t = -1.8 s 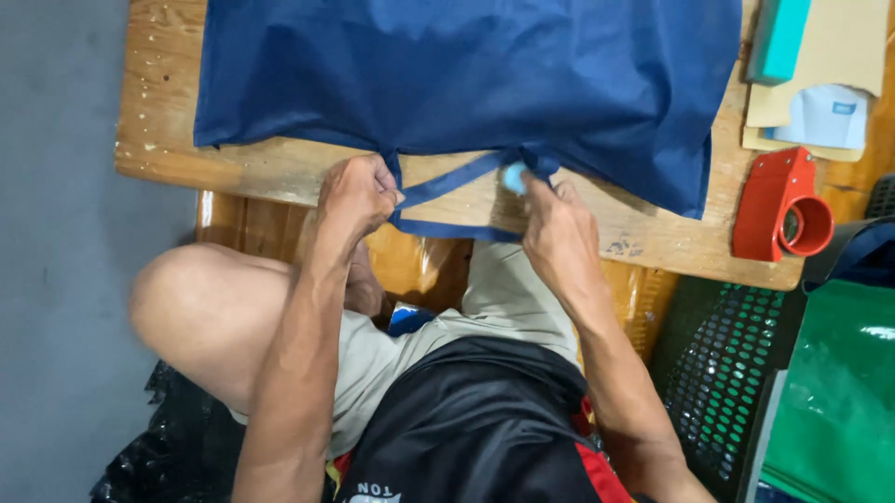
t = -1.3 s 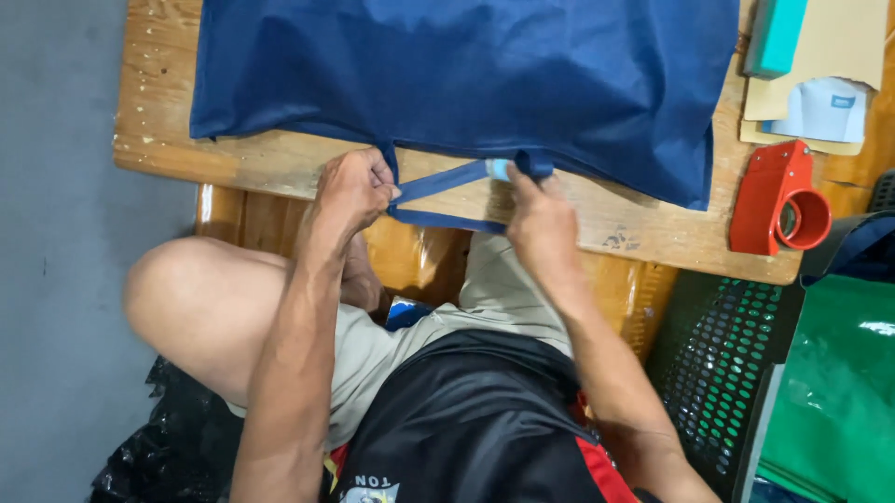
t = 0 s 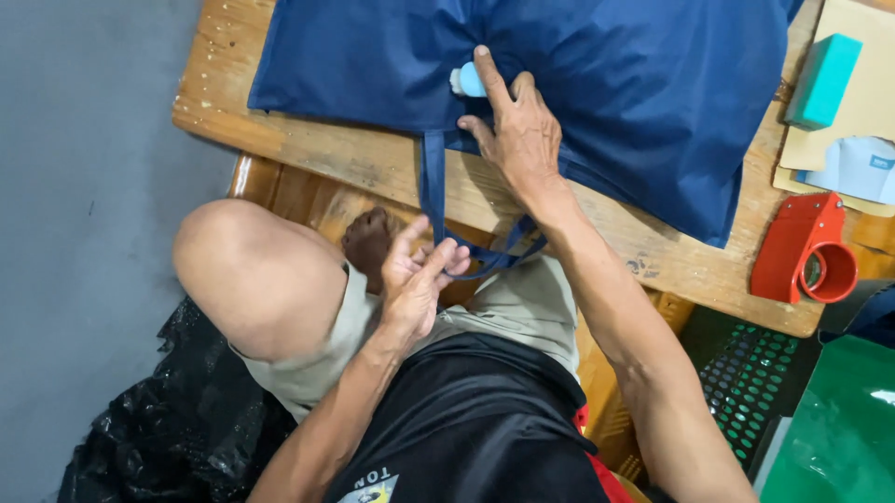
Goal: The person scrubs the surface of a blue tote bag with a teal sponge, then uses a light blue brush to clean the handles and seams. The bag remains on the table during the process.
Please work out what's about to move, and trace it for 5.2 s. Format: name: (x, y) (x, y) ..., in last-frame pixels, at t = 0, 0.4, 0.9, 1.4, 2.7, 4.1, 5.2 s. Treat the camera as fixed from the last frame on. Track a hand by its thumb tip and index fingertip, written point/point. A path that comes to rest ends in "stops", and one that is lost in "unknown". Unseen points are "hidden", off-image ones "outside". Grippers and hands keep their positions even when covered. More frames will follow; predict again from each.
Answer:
blue tote bag: (524, 77) (531, 73) (526, 88) (521, 85) (520, 76) (526, 54) outside
light blue brush: (475, 82) (450, 236) (437, 253) (432, 173) (428, 194) (593, 141) (669, 95)
left hand: (451, 248)/(428, 221) (459, 264)/(445, 252) (447, 268)/(442, 263) (436, 266)/(442, 265) (440, 270)/(445, 269) (452, 278)/(447, 249) outside
right hand: (467, 119)/(483, 53) (465, 242)/(447, 221) (446, 252)/(431, 235) (444, 199)/(433, 182) (434, 197)/(423, 177) (573, 169)/(597, 122) (664, 109)/(689, 76)

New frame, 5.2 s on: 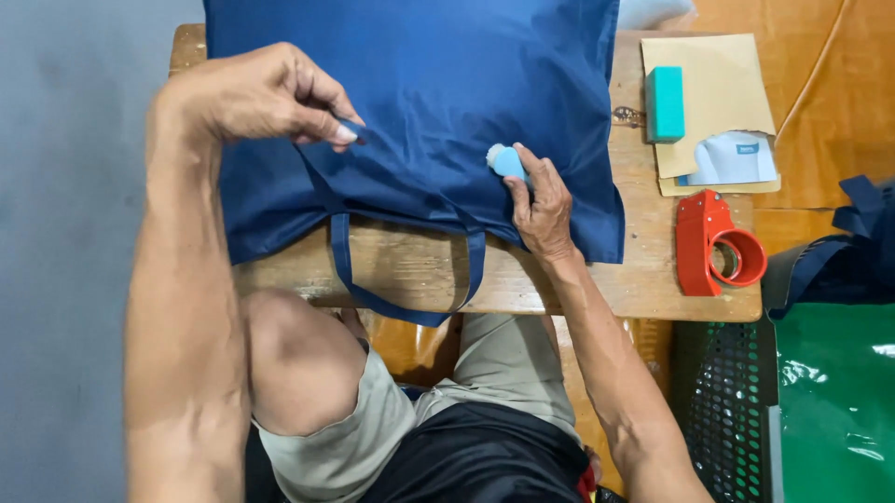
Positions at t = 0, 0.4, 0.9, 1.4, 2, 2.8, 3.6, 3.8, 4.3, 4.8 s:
blue tote bag: (417, 105) (414, 99) (404, 102) (402, 103) (401, 111) (402, 104) (388, 108) (385, 111) (396, 107) (394, 110)
light blue brush: (509, 165) (509, 163) (489, 131) (429, 113) (456, 173) (457, 163) (388, 57) (387, 54) (370, 49) (376, 36)
left hand: (352, 143)/(358, 141) (399, 67)/(390, 71) (398, 34)/(378, 46) (388, 32)/(374, 46) (389, 35)/(382, 45) (393, 33)/(373, 50) (333, 40)/(342, 55) (342, 35)/(337, 45) (342, 44)/(324, 38) (334, 47)/(316, 42)
right hand: (510, 176)/(518, 148) (510, 175)/(518, 145) (491, 143)/(497, 108) (442, 119)/(424, 104) (468, 178)/(452, 161) (470, 167)/(450, 145) (398, 62)/(383, 37) (401, 63)/(383, 35) (381, 54)/(363, 32) (390, 37)/(376, 36)

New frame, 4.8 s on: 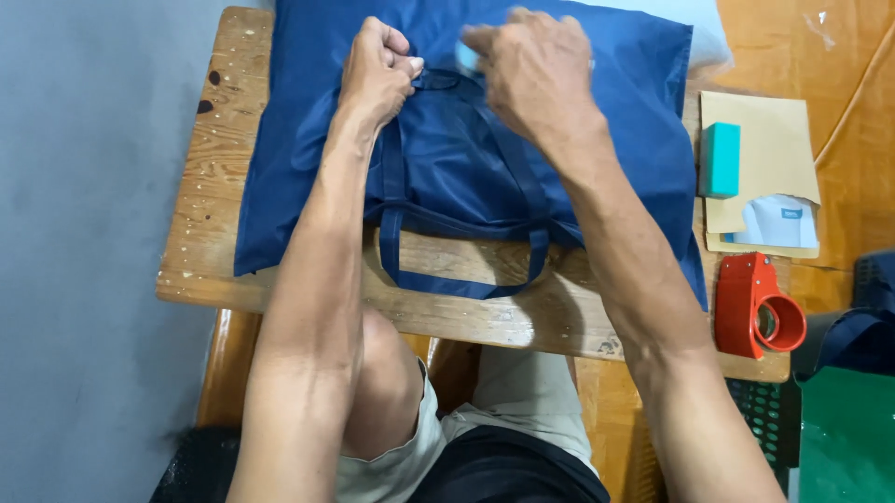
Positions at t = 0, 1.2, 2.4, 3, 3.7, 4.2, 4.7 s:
blue tote bag: (468, 133) (466, 128) (494, 126) (491, 121) (473, 123) (479, 122) (487, 130)
light blue brush: (473, 59) (466, 87) (565, 50) (611, 30) (487, 96) (479, 116) (417, 197)
left hand: (418, 61)/(401, 53) (420, 51)/(407, 26) (478, 59)/(503, 52) (545, 59)/(549, 57) (541, 50)/(556, 51) (534, 50)/(533, 57) (518, 58)/(506, 91)
right hand: (489, 63)/(471, 58) (476, 88)/(464, 72) (555, 64)/(571, 83) (592, 58)/(622, 20) (507, 113)/(499, 92) (485, 140)/(480, 126) (427, 195)/(430, 195)

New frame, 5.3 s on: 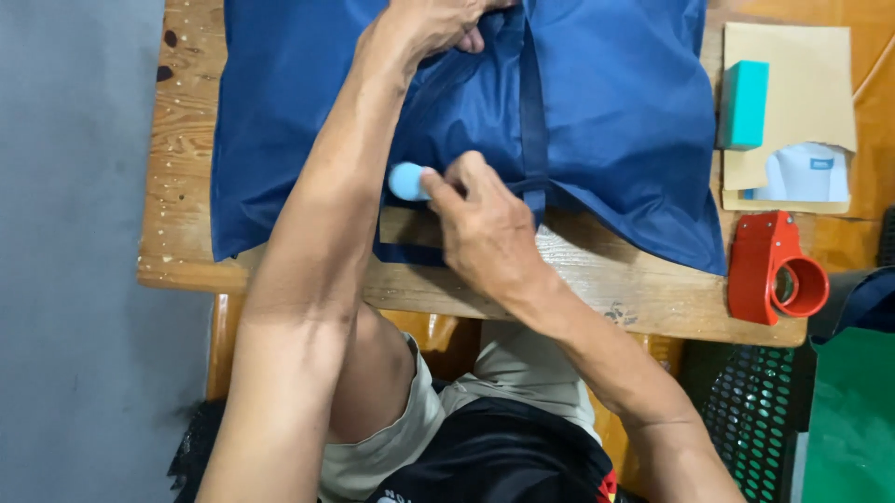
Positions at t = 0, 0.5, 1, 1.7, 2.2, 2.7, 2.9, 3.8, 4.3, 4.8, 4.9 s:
blue tote bag: (464, 87) (459, 79) (451, 86) (440, 82) (443, 77) (440, 84) (438, 79) (442, 120) (457, 109) (458, 120) (454, 120)
light blue brush: (411, 183) (395, 125) (454, 58) outside outside (480, 26) (521, 31) (718, 175) (477, 210) (236, 217) (280, 205)
left hand: (493, 4)/(482, 35) outside/(485, 4) (414, 25)/(424, 4) (415, 79)/(461, 32) (492, 2)/outside (455, 10)/(431, 2) (475, 7)/(458, 29) (460, 233)/(419, 233) (294, 184)/(236, 180) (223, 220)/(212, 222) (215, 214)/(210, 215)
right hand: (435, 192)/(429, 176) (424, 127)/(422, 108) (479, 67)/(468, 46) (540, 13)/outside outside (512, 33)/(500, 6) (539, 34)/(539, 16) (688, 176)/(722, 161) (493, 228)/(490, 201) (262, 217)/(235, 207) (295, 209)/(278, 201)

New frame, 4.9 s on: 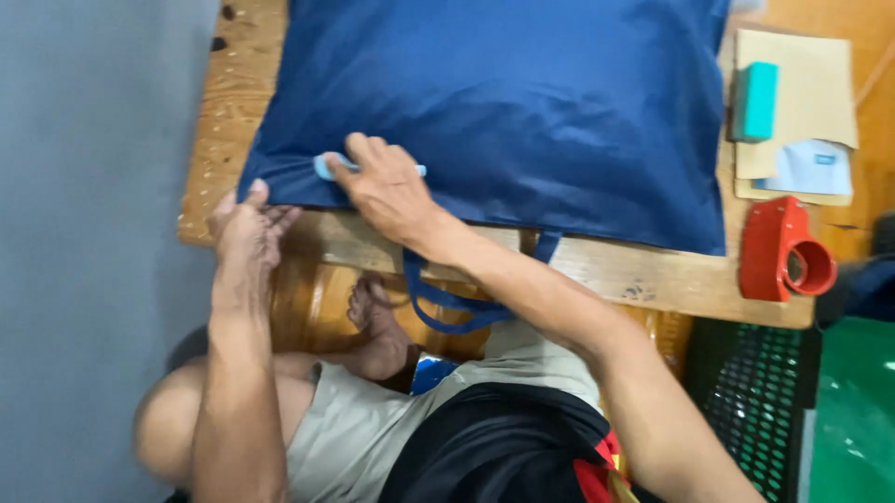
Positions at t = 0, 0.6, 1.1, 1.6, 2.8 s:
blue tote bag: (496, 101) (502, 77) (484, 56) (494, 107) (510, 155)
light blue brush: (336, 166) (724, 235) (534, 224) (536, 242) (474, 299)
left hand: (261, 180)/(253, 183) (255, 125)/(237, 169) (341, 31)/(294, 21) (397, 231)/(379, 233) (411, 289)/(408, 294)
right hand: (348, 171)/(333, 163) (680, 229)/(742, 200) (507, 223)/(512, 223) (511, 248)/(522, 241) (475, 308)/(479, 287)

